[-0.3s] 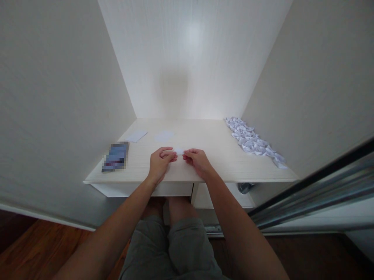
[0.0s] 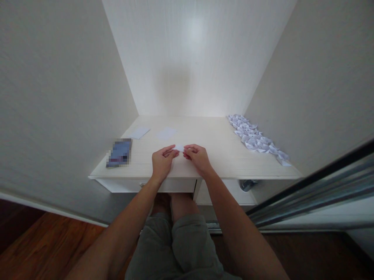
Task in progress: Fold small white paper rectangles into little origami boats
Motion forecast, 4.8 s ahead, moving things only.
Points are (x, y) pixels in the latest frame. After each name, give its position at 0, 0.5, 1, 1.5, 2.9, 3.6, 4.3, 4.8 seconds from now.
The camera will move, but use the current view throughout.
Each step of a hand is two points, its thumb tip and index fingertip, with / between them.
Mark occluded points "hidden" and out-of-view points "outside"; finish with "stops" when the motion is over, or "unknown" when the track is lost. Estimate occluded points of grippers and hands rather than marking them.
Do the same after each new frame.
left hand: (180, 149)/(176, 145) (179, 149)/(176, 145) (180, 148)/(177, 146) (180, 147)/(175, 145) (175, 148)/(175, 145) (171, 146)/(170, 144) stops
right hand: (183, 147)/(184, 148) (181, 151)/(180, 146) (181, 151)/(180, 146) (181, 147)/(181, 141) (182, 148)/(182, 144) (178, 146)/(177, 144) stops

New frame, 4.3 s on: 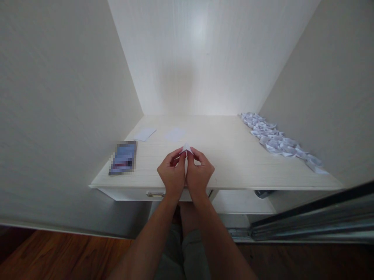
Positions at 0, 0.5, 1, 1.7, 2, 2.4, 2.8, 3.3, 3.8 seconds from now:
small folded white paper: (187, 148) (185, 148) (186, 149) (193, 149) (193, 150) (192, 151) stops
left hand: (185, 152)/(182, 148) (184, 151)/(180, 149) (184, 152)/(184, 147) (193, 153)/(192, 150) (193, 154)/(189, 148) (193, 154)/(188, 149) (194, 154)/(187, 150) (195, 156)/(187, 151) (196, 157)/(188, 152)
right hand: (190, 152)/(188, 147) (188, 152)/(186, 148) (191, 149)/(184, 147) (195, 149)/(192, 150) (194, 150)/(192, 152) (193, 153)/(193, 150) (194, 152)/(193, 148) (193, 155)/(194, 151) (193, 156)/(195, 153)

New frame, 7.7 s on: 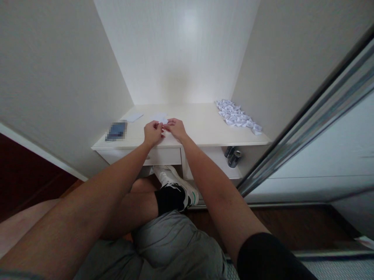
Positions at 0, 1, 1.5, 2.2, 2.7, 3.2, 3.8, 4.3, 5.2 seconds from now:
small folded white paper: (164, 122) (167, 122) (169, 122) (159, 118) stops
left hand: (165, 124)/(163, 122) (192, 232)/(177, 208) (183, 192)/(179, 181) (160, 122)/(158, 116) (159, 121)/(158, 118) (158, 121)/(157, 118) (157, 119)/(157, 117) (157, 121)/(156, 118) (156, 119)/(155, 120)

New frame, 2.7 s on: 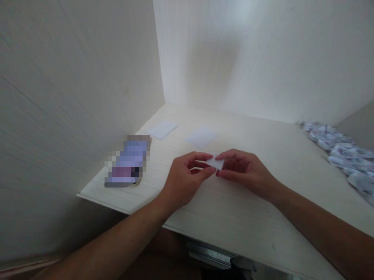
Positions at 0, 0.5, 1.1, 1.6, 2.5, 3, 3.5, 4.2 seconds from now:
small folded white paper: (216, 163) (216, 167) (216, 165) (216, 167) (217, 172) stops
left hand: (215, 170)/(213, 158) (215, 172)/(214, 162) (217, 172)/(216, 165) (215, 174)/(216, 170) (216, 171)/(211, 170) (216, 170)/(213, 168) (216, 170)/(216, 169) (217, 172)/(217, 171)
right hand: (218, 173)/(216, 161) (217, 177)/(215, 165) (218, 172)/(216, 165) (219, 171)/(218, 169) (220, 173)/(223, 173) (221, 173)/(219, 168) (220, 173)/(217, 168) (216, 172)/(214, 171)

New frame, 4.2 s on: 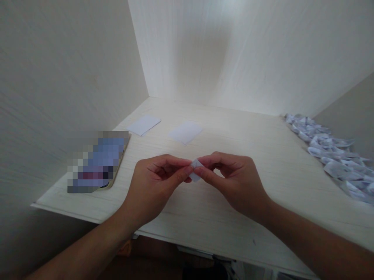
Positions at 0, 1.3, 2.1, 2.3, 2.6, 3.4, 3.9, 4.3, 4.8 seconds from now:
left hand: (195, 167)/(195, 167) (193, 166)/(187, 165) (188, 166)/(183, 168) (192, 169)/(190, 169) (197, 175)/(193, 163) (195, 171)/(196, 163) (197, 169)/(193, 163) (195, 164)/(193, 161) (194, 162)/(192, 159)
right hand: (193, 168)/(192, 167) (196, 169)/(196, 163) (199, 167)/(204, 161) (200, 166)/(202, 167) (197, 173)/(196, 167) (197, 167)/(194, 166) (196, 165)/(197, 169) (195, 164)/(195, 167) (195, 165)/(195, 166)

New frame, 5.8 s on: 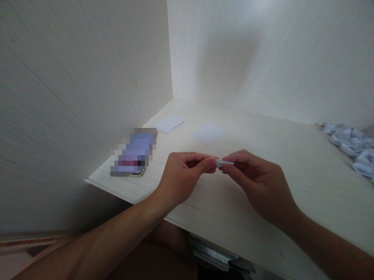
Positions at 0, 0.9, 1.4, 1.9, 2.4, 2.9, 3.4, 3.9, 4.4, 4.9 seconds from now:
small folded white paper: (221, 163) (223, 165) (221, 166) (219, 168) (222, 172) (222, 173) (217, 174) (223, 168) stops
left hand: (220, 158)/(218, 159) (224, 165)/(222, 166) (222, 166)/(221, 169) (219, 166)/(219, 170) (221, 171)/(221, 174) (220, 171)/(220, 174) (217, 168)/(217, 174) (225, 173)/(226, 162) (222, 169)/(222, 161) (222, 165)/(220, 157)
right hand: (220, 165)/(220, 165) (219, 168)/(219, 169) (218, 167)/(220, 172) (220, 167)/(221, 173) (223, 170)/(222, 178) (225, 170)/(226, 179) (222, 170)/(224, 177) (226, 167)/(230, 175) (224, 173)/(227, 175) (224, 172)/(223, 169)

